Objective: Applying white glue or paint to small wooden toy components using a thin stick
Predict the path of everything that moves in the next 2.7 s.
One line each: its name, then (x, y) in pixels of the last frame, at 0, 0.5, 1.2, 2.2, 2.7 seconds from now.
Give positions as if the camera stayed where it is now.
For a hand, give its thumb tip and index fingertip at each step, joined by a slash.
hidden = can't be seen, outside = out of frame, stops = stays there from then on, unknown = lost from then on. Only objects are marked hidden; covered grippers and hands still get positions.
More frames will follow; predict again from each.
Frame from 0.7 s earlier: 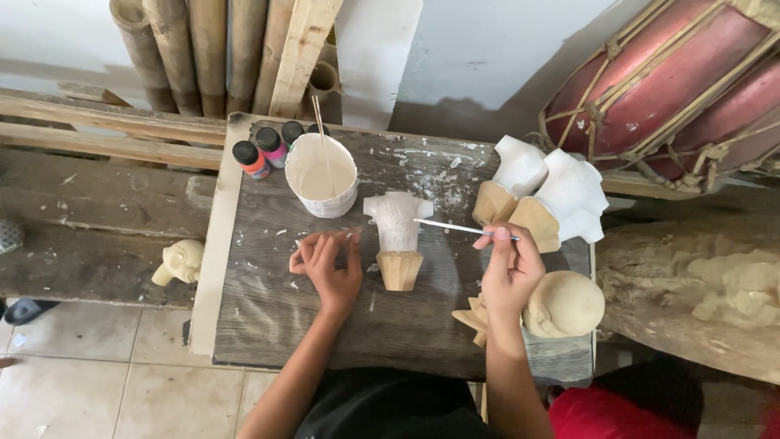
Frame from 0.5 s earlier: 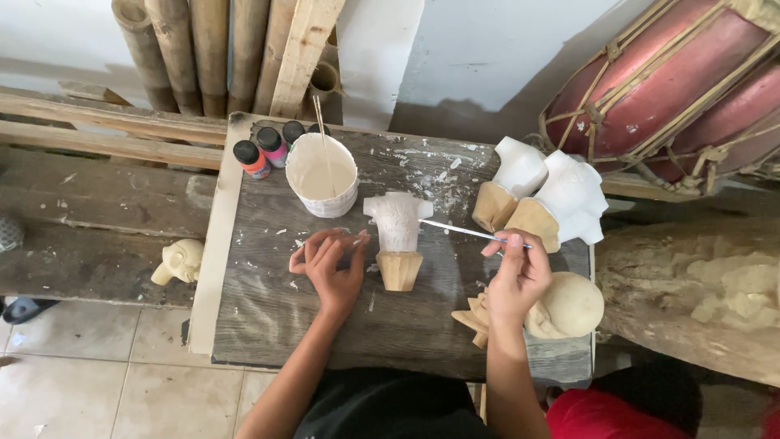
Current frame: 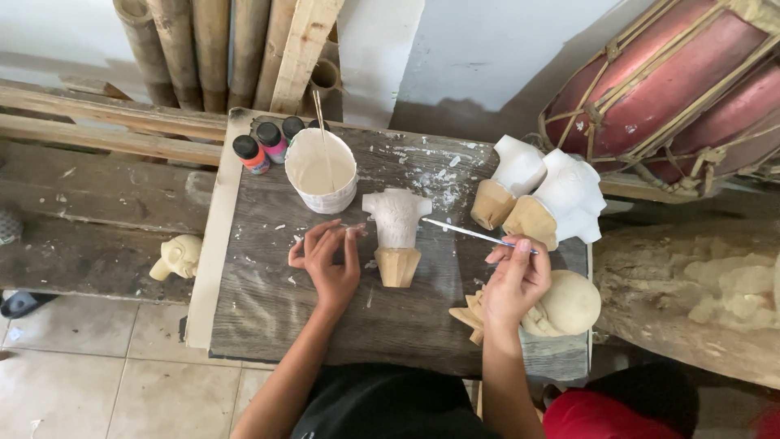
left hand: (352, 228)/(363, 238) (352, 233)/(362, 243) (356, 241)/(366, 244) stops

